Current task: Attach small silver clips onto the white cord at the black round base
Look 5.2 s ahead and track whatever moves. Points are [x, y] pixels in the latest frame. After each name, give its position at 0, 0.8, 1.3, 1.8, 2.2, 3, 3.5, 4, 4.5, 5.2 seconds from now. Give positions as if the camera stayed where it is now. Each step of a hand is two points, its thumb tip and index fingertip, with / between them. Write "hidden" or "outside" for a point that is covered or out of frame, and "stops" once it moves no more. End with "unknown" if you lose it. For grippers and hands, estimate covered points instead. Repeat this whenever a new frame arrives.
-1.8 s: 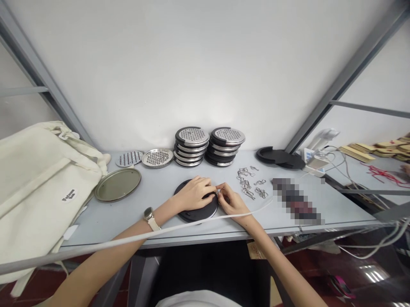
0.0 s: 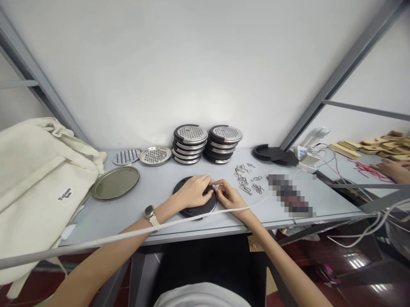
left hand: [212, 191]/[210, 188] [212, 191]/[214, 188] [213, 191]/[212, 189] [213, 191]/[214, 187] [213, 191]/[215, 188] [213, 191]/[219, 185] [213, 192]/[220, 180] [213, 192]/[221, 181] [211, 194]/[220, 184] [212, 192]/[219, 185]

